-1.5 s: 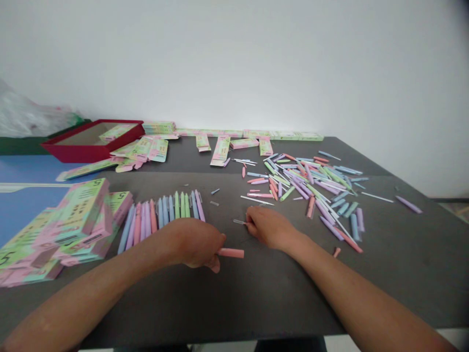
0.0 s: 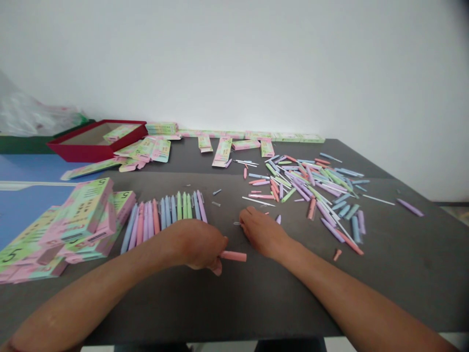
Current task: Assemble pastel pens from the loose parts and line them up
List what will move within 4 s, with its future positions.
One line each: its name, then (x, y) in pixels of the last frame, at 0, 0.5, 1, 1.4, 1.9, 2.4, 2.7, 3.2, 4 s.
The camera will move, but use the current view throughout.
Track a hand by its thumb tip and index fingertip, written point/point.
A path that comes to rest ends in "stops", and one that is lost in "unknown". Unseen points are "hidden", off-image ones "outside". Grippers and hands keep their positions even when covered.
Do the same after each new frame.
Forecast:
pink pen barrel with clip: (232, 256) (232, 256) (231, 255) (231, 253) (231, 255) (230, 250) (229, 251) (230, 252) (219, 221)
small pink pen clicker piece: (237, 224) (241, 220) (240, 217) (244, 218) (247, 206) (248, 209) (249, 212) (249, 216) (235, 217)
left hand: (217, 274)/(221, 250) (217, 272)/(224, 249) (216, 272)/(224, 247) (215, 270)/(223, 246) (216, 272)/(222, 249) (215, 267)/(222, 244) (214, 268)/(221, 245) (215, 270)/(222, 247) (207, 238)/(211, 229)
right hand: (245, 225)/(243, 225) (250, 220)/(246, 221) (246, 220)/(239, 218) (246, 218)/(238, 218) (247, 212)/(243, 205) (247, 210)/(243, 206) (248, 209)/(242, 207) (247, 210)/(245, 208) (242, 220)/(232, 217)

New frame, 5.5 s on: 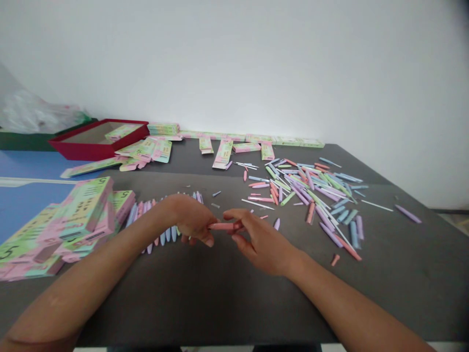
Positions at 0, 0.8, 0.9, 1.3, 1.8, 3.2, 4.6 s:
pink pen barrel with clip: (221, 227) (223, 225) (223, 223) (227, 222) (234, 216) (217, 226) (217, 226)
white ink refill: (258, 204) (258, 204) (258, 204) (258, 204) hidden (259, 202) (240, 214)
left hand: (211, 245)/(206, 245) (211, 245)/(215, 235) (215, 246)/(218, 234) (221, 246)/(219, 237) unknown
right hand: (238, 238)/(225, 216) (232, 230)/(227, 224) (233, 228)/(228, 223) (236, 226)/(232, 221) (248, 206)/(250, 213) (268, 199)/(266, 201) (266, 201)/(260, 201)

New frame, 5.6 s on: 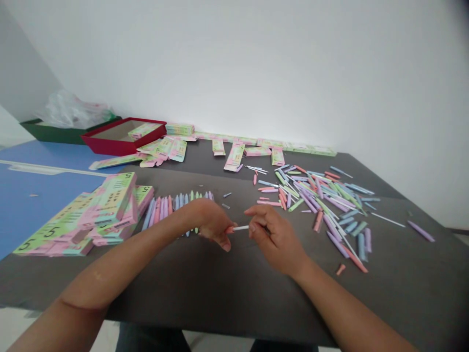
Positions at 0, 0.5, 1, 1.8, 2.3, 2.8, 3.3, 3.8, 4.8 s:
small metal spring: hidden hidden hidden hidden hidden hidden (340, 205) (264, 226) (262, 230)
left hand: (225, 253)/(228, 240) (224, 251)/(223, 242) (225, 249)/(220, 242) (221, 242)/(218, 238) (221, 245)/(218, 241) (222, 244)/(216, 241) (222, 245)/(220, 239) (223, 250)/(226, 245) (225, 254)/(224, 247)
right hand: (253, 227)/(246, 215) (254, 231)/(246, 224) (251, 236)/(243, 222) (325, 217)/(323, 218) (324, 217)/(320, 216) (325, 222)/(322, 219) (334, 207)/(338, 210) (269, 229)/(271, 228) (267, 232)/(269, 233)

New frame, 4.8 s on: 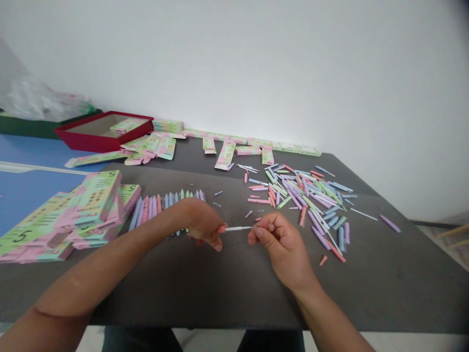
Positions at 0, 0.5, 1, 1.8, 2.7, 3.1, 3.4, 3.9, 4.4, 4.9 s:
pink pen barrel with clip: (221, 230) (221, 229) (219, 229) (217, 224) (212, 214) stops
white ink refill: (236, 229) (233, 227) (232, 227) (230, 221) (224, 211) stops
small metal spring: (252, 227) (242, 227) (244, 226) (241, 220) (233, 208) stops
pink tapered pen front section: (272, 198) (272, 198) (272, 198) (272, 198) (276, 190) (276, 198) (317, 180) (304, 184) (296, 184) (288, 186)
left hand: (216, 251)/(216, 245) (216, 250)/(214, 246) (214, 250)/(214, 247) (213, 244)/(206, 240) (213, 232)/(214, 226) (211, 235)/(214, 231) (210, 236)/(217, 230) (211, 235)/(204, 238) stops
right hand: (257, 229)/(259, 230) (244, 228)/(247, 228) (245, 234)/(249, 221) (274, 193)/(276, 196) (271, 192)/(275, 199) (275, 194)/(269, 197) (316, 176)/(315, 175) (307, 179)/(308, 181) (297, 183)/(296, 180) (281, 189)/(281, 189)

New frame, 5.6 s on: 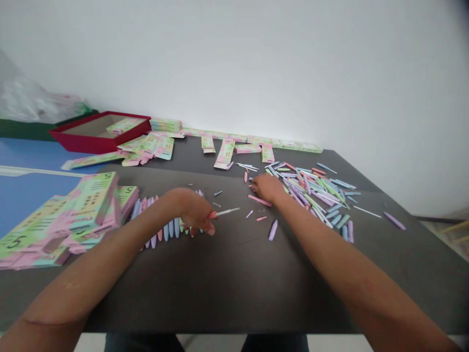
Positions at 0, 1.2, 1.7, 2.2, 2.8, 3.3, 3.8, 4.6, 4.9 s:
pink pen barrel with clip: (213, 215) (214, 215) (215, 215) (215, 217) (217, 220) (217, 223) stops
pink tapered pen front section: hidden (256, 199) (255, 200) (247, 207) (244, 210) (234, 218) (235, 220) stops
left hand: (211, 233)/(200, 237) (213, 234)/(202, 239) (214, 234)/(201, 238) (215, 237)/(200, 240) (216, 240)/(202, 243) (217, 244)/(200, 243) (217, 246)/(202, 246) stops
right hand: (253, 186)/(255, 186) (263, 195)/(264, 195) (261, 197)/(263, 197) (251, 207)/(253, 202) (247, 210)/(249, 206) (236, 218)/(236, 214) (231, 226)/(236, 216) (238, 225)/(239, 224) (239, 226)/(240, 223)

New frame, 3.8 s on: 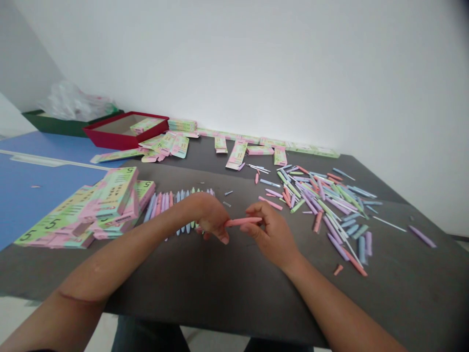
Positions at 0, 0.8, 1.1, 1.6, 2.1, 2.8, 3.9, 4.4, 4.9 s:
pink pen barrel with clip: (227, 224) (227, 225) (228, 225) (229, 227) (229, 228) (226, 215) (228, 186) (266, 181) (279, 187)
pink tapered pen front section: (246, 221) (246, 223) (246, 223) (247, 225) (247, 226) (246, 217) (237, 213) (263, 206) (273, 215)
right hand: (241, 226)/(246, 216) (249, 226)/(250, 225) (249, 227)/(250, 224) (246, 232)/(249, 226) (244, 230)/(250, 229) (251, 218)/(252, 226) (238, 221)/(234, 228) (265, 197)/(255, 193) (276, 194)/(277, 176)

